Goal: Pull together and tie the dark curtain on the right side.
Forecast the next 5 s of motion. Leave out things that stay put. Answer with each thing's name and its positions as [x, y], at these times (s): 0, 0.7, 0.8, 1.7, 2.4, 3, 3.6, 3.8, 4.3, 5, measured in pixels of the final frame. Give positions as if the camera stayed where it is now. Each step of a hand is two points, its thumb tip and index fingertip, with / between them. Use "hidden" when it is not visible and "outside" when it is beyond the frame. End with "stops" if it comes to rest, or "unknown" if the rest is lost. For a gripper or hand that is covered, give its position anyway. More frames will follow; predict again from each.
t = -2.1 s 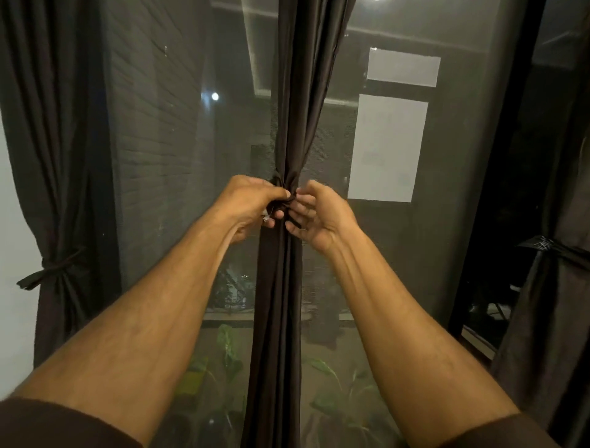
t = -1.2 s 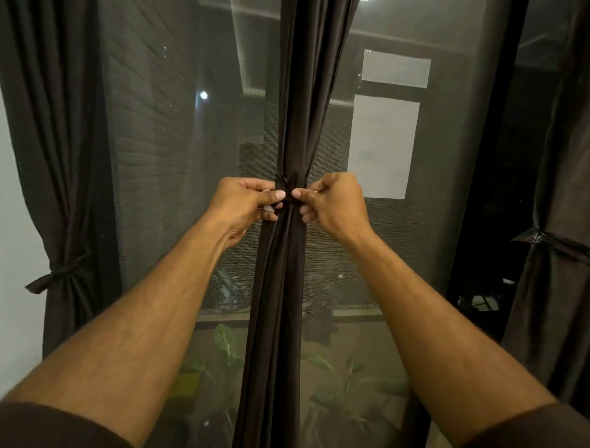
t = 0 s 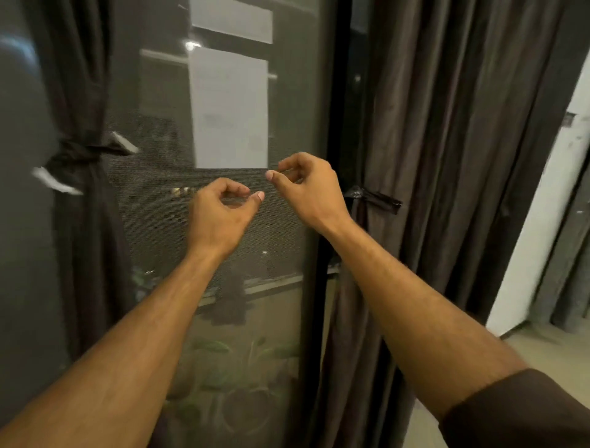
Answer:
dark brown curtain: [387, 203] [393, 174] [397, 168] [428, 75] [395, 49] [319, 16] [329, 67] [337, 108] [324, 154] [328, 157]
left hand: [262, 191]/[249, 194] [387, 176]/[352, 157] [394, 171]/[351, 150] [421, 91]/[406, 51] [398, 75]/[365, 33] [313, 67]/[311, 27] [319, 124]/[303, 95] [321, 150]/[299, 143] [318, 187]/[306, 178] [285, 186]/[292, 183]
right hand: [267, 170]/[278, 169] [425, 168]/[433, 158] [424, 164]/[438, 150] [432, 56]/[466, 38] [383, 27]/outside outside [334, 79]/[341, 48] [361, 128]/[369, 81] [315, 155]/[317, 151] [315, 154]/[317, 164]

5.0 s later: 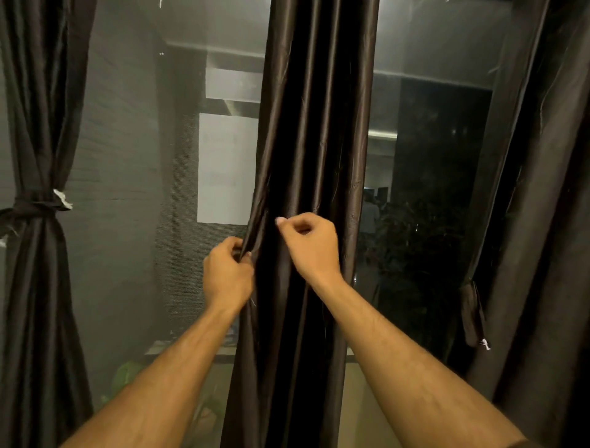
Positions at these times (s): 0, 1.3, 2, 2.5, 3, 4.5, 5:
dark brown curtain: [304, 222] [321, 239] [309, 253] [301, 262] [298, 263] [310, 256] [312, 254]
left hand: [247, 252]/[252, 249] [289, 268]/[297, 268] [305, 272]/[309, 267] [281, 276]/[281, 255] [289, 277]/[292, 265] [284, 257]/[297, 251] [339, 241]/[323, 242]
right hand: [280, 218]/[283, 230] [300, 247]/[296, 257] [314, 237]/[302, 253] [306, 245]/[297, 246] [300, 263]/[294, 253] [308, 278]/[301, 268] [307, 272]/[304, 256]

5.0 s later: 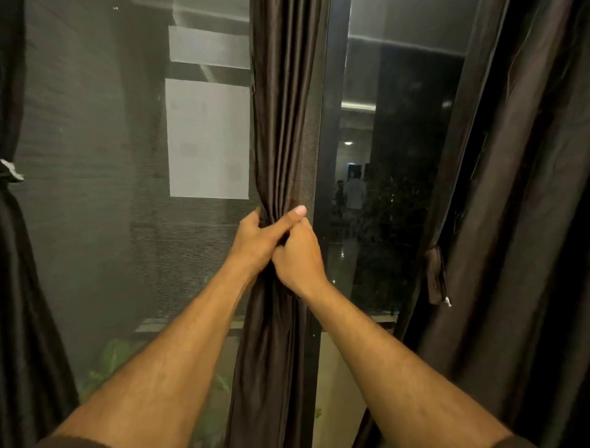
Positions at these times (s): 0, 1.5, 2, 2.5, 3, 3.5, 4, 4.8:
dark brown curtain: [279, 222] [249, 255] [245, 251] [245, 250] [243, 258] [241, 257] [242, 258] [238, 254]
left hand: [302, 207]/[291, 211] [243, 256]/[244, 265] [248, 247]/[252, 250] [247, 253]/[250, 254] [228, 250]/[232, 261] [241, 242]/[242, 251] [246, 252]/[236, 260] [243, 255]/[241, 258]
right hand: [275, 239]/[272, 225] [254, 263]/[263, 263] [242, 239]/[247, 274] [261, 249]/[249, 257] [243, 279]/[238, 295] [235, 273]/[240, 279] [251, 266]/[255, 255] [241, 254]/[249, 247]

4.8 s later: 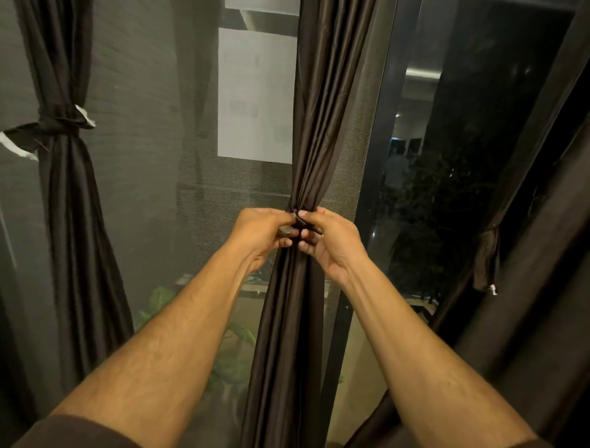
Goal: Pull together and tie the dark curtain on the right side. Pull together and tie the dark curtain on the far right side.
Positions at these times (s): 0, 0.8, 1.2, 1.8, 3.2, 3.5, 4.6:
dark brown curtain: [302, 212] [312, 216] [307, 217] [473, 213] stops
dark brown curtain: [535, 245] [535, 245] [535, 245] [535, 245] outside outside outside
left hand: [298, 218]/[296, 220] [301, 228]/[296, 221] [289, 222]/[285, 217] [411, 231]/[404, 231] outside outside [589, 58]/outside
right hand: [298, 216]/[305, 210] [335, 215]/[330, 217] [342, 212]/[337, 214] [438, 203]/[437, 208] outside outside outside

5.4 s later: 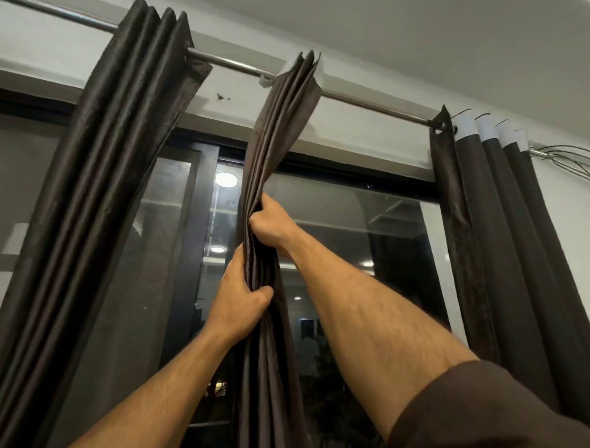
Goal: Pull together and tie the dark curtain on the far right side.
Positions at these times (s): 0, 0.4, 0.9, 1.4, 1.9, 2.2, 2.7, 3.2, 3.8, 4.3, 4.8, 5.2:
dark brown curtain: [262, 254] [258, 350] outside outside outside outside outside outside outside outside outside outside
left hand: [269, 291]/[266, 244] [264, 352]/[264, 321] outside outside outside outside outside outside outside outside outside outside
right hand: [260, 224]/[247, 210] [265, 268]/[273, 247] outside/[280, 432] outside outside outside outside outside outside outside outside outside

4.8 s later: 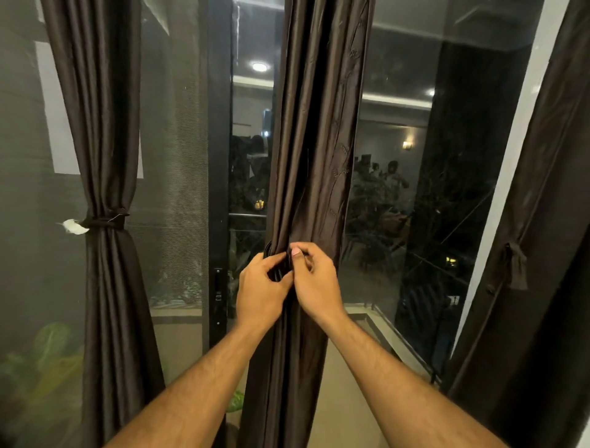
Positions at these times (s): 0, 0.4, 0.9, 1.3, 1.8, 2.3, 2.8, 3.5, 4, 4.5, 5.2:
dark brown curtain: [302, 236] [305, 236] [291, 236] [287, 241] [285, 247] [281, 241] [293, 240] [282, 236] [271, 229] [282, 232] [309, 238]
left hand: [293, 267]/[288, 250] [274, 264]/[274, 258] [278, 264]/[278, 253] [292, 281]/[302, 269] [262, 253]/[276, 257] [277, 258]/[281, 263] [267, 247]/[268, 248] [252, 237]/[255, 230] [290, 237]/[286, 238] [301, 236]/[300, 241] [321, 248]/[312, 250]
right hand: [295, 250]/[288, 245] [317, 253]/[330, 242] [306, 260]/[301, 250] [285, 245]/[302, 263] [294, 258]/[288, 254] [280, 262]/[276, 261] [299, 261]/[300, 263] [288, 259]/[279, 244] [265, 258]/[261, 244] [288, 258]/[279, 255] [332, 263]/[326, 271]

